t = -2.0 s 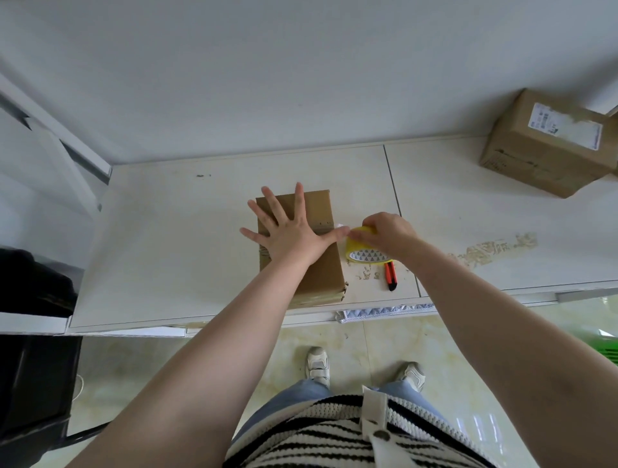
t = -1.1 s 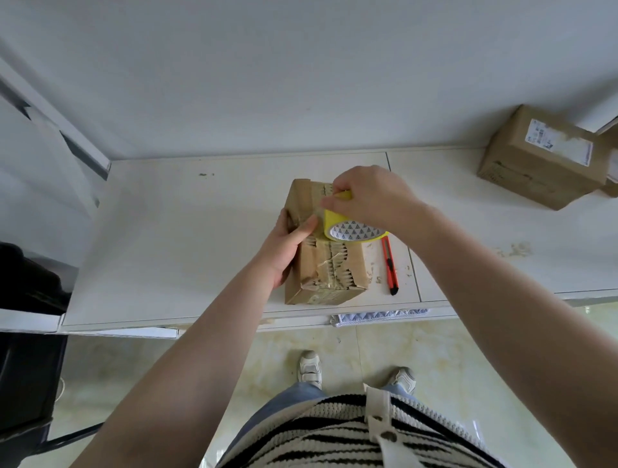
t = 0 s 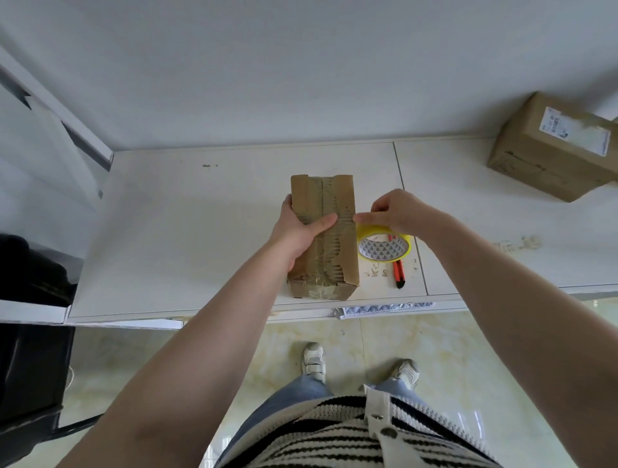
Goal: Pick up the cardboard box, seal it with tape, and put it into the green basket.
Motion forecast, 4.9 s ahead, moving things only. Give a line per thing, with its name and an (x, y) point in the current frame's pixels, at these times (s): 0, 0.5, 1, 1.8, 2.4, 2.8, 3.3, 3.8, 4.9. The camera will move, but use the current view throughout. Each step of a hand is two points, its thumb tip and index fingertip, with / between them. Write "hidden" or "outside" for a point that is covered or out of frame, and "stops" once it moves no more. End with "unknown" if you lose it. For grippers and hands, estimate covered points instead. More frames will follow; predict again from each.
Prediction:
cardboard box with barcode label and taped seams: (323, 236) (335, 235) (326, 237) (313, 242) (316, 242) (322, 242) (328, 232) (328, 240) (309, 240)
yellow tape roll: (383, 242) (383, 222) (364, 221) (372, 228) (383, 246) (381, 248) (374, 211) (359, 219) (354, 220)
left hand: (337, 211)/(305, 198) (321, 216)/(292, 199) (330, 210)/(279, 191) (276, 221)/(294, 228) (281, 217)/(262, 192) (328, 217)/(295, 186) (303, 204)/(290, 189) (322, 202)/(295, 194) (278, 206)/(295, 216)
right hand: (350, 218)/(373, 230) (346, 195)/(372, 210) (348, 192)/(368, 208) (330, 199)/(364, 211) (347, 227)/(373, 235) (345, 227)/(373, 237) (329, 189)/(366, 190) (318, 186)/(350, 206) (306, 200)/(352, 199)

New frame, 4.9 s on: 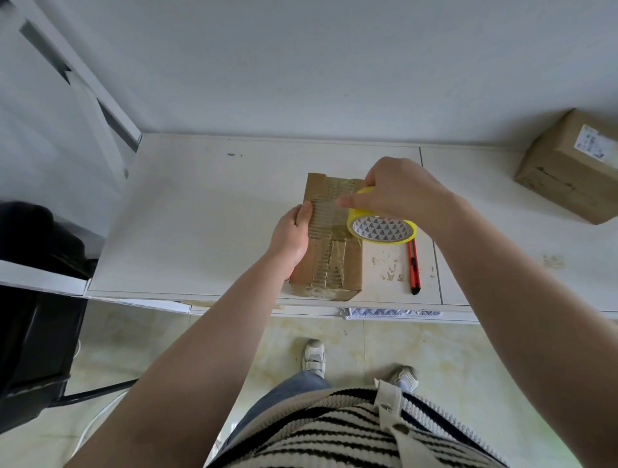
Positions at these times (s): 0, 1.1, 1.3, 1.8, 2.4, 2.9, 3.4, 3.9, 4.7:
cardboard box with barcode label and taped seams: (329, 237) (333, 235) (336, 235) (335, 235) (330, 236) (301, 239) (314, 242) (314, 241) (328, 242)
yellow tape roll: (381, 222) (393, 250) (396, 251) (392, 248) (373, 225) (337, 229) (382, 245) (378, 249) (394, 246)
left hand: (304, 201)/(318, 212) (309, 201)/(314, 210) (356, 225)/(294, 186) (353, 228)/(295, 187) (339, 203)/(293, 179) (271, 209)/(266, 213) (284, 217)/(294, 231) (299, 214)/(279, 180) (356, 227)/(331, 184)
right hand: (335, 197)/(382, 200) (353, 225)/(381, 237) (356, 224)/(384, 238) (353, 221)/(383, 235) (358, 193)/(376, 213) (314, 203)/(338, 216) (338, 222)/(373, 228) (339, 229)/(370, 237) (376, 233)/(391, 244)

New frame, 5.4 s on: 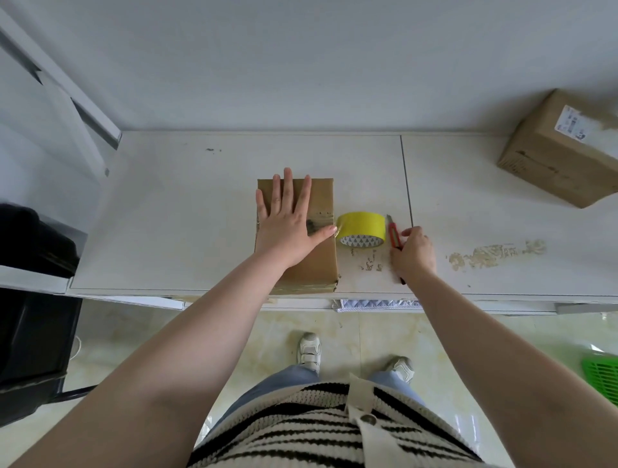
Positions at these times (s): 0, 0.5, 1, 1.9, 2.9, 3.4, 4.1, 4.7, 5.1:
yellow tape roll: (361, 230) (361, 230) (361, 230) (361, 230) (377, 239) (363, 223) (360, 221) (352, 224) (350, 219)
red utility knife: (395, 242) (344, 213) (361, 240) (392, 253) stops
left hand: (334, 224)/(305, 175) (335, 223)/(305, 175) (326, 218)/(298, 169) (325, 218)/(298, 170) (331, 209)/(318, 171) (358, 206)/(351, 209) (360, 199)/(354, 202) (359, 197)/(351, 164) (359, 190)/(349, 196)
right hand: (400, 249)/(405, 238) (341, 203)/(344, 209) (351, 229)/(352, 229) (366, 206)/(359, 186) (380, 216)/(373, 215) (359, 210)/(356, 195) (367, 204)/(365, 186) (366, 193)/(362, 196) (366, 187)/(365, 181)

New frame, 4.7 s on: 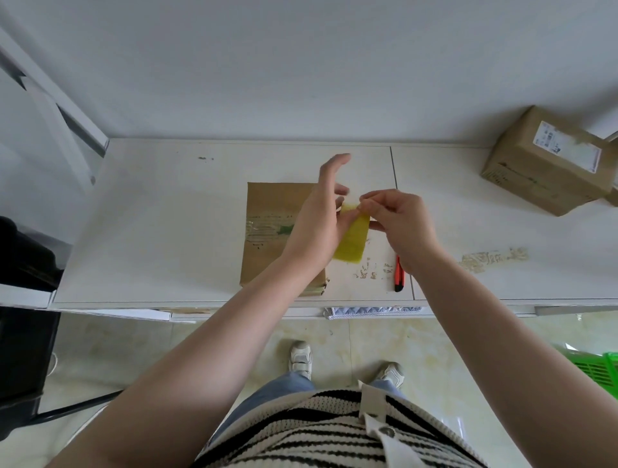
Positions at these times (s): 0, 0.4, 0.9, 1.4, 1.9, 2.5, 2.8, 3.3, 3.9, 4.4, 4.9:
cardboard box with barcode label and taped seams: (283, 238) (283, 238) (283, 238) (283, 238) (287, 238) (287, 238) (299, 239) (295, 237) (308, 230) (358, 218) (578, 295)
yellow tape roll: (351, 234) (350, 231) (369, 217) (372, 245) (380, 242) stops
left hand: (357, 207)/(349, 176) (356, 201)/(347, 207) (353, 188)/(337, 176) (326, 203)/(338, 194) (280, 221)/(257, 224) (279, 223)/(256, 232) (286, 216)/(241, 189) (318, 211)/(284, 178) (308, 213)/(296, 206) (319, 204)/(343, 212) (567, 275)/(540, 259)
right hand: (363, 203)/(360, 207) (364, 198)/(363, 192) (396, 204)/(386, 204) (392, 233)/(389, 240) (331, 225)/(325, 222) (316, 221)/(312, 238) (327, 225)/(324, 246) (327, 222)/(322, 229) (320, 210)/(328, 184) (380, 208)/(369, 223) (585, 288)/(571, 286)

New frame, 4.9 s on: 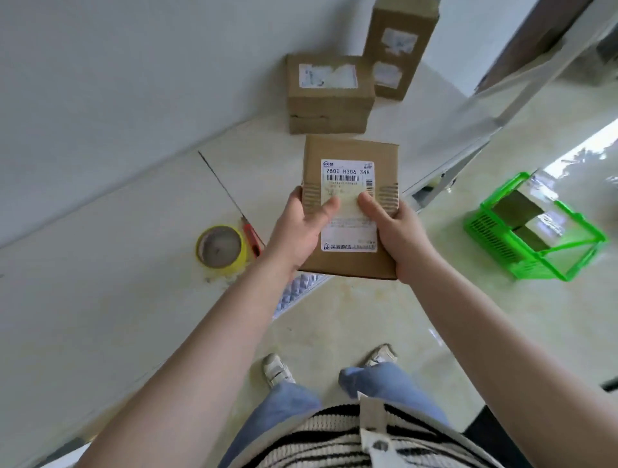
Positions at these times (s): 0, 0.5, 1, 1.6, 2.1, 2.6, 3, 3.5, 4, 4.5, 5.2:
cardboard box with barcode label and taped seams: (350, 207) (552, 226) outside outside outside (570, 219) (561, 224) (548, 214) stops
left hand: (337, 195)/(325, 190) (552, 210)/(531, 207) outside/(604, 191) outside outside (574, 206)/(555, 182) (571, 210)/(551, 186) (583, 190)/(572, 190) (562, 157)/(569, 152) (443, 156)/(450, 150) (350, 92)/(341, 121)
right hand: (359, 196)/(359, 197) (573, 218)/(569, 219) outside outside outside (582, 212)/(585, 222) (574, 217)/(577, 225) (600, 196)/(598, 199) (601, 145)/(601, 147) (474, 124)/(473, 129) (367, 74)/(371, 97)

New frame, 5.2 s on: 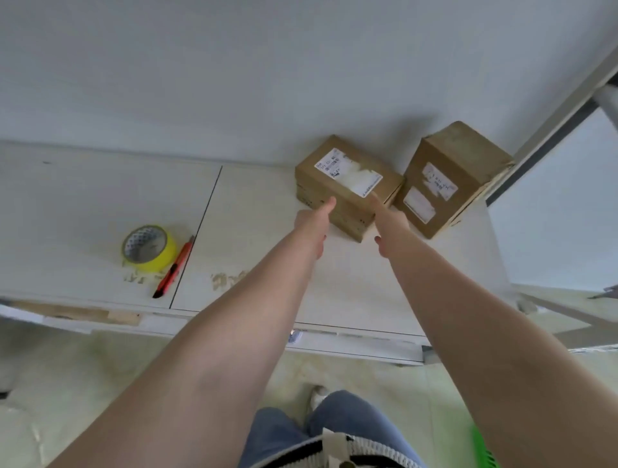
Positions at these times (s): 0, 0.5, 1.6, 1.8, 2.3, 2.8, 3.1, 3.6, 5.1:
yellow tape roll: (150, 248) (150, 248) (150, 248) (150, 248) (150, 248) (145, 232) (11, 202) outside outside
cardboard box with a hole and torn label: (348, 185) (299, 174) (165, 207) (167, 212) (51, 236) (39, 227) (29, 224) stops
left hand: (333, 195)/(321, 214) (303, 178)/(292, 200) (80, 195)/(129, 217) (90, 205)/(137, 219) (26, 223)/(36, 223) (37, 217)/(51, 221) (9, 192)/(29, 177) outside outside
right hand: (370, 189)/(375, 213) (309, 220)/(311, 223) (152, 209)/(178, 223) (157, 210)/(177, 222) (75, 223)/(94, 234) (137, 239)/(142, 233) (10, 209)/(11, 213) outside outside

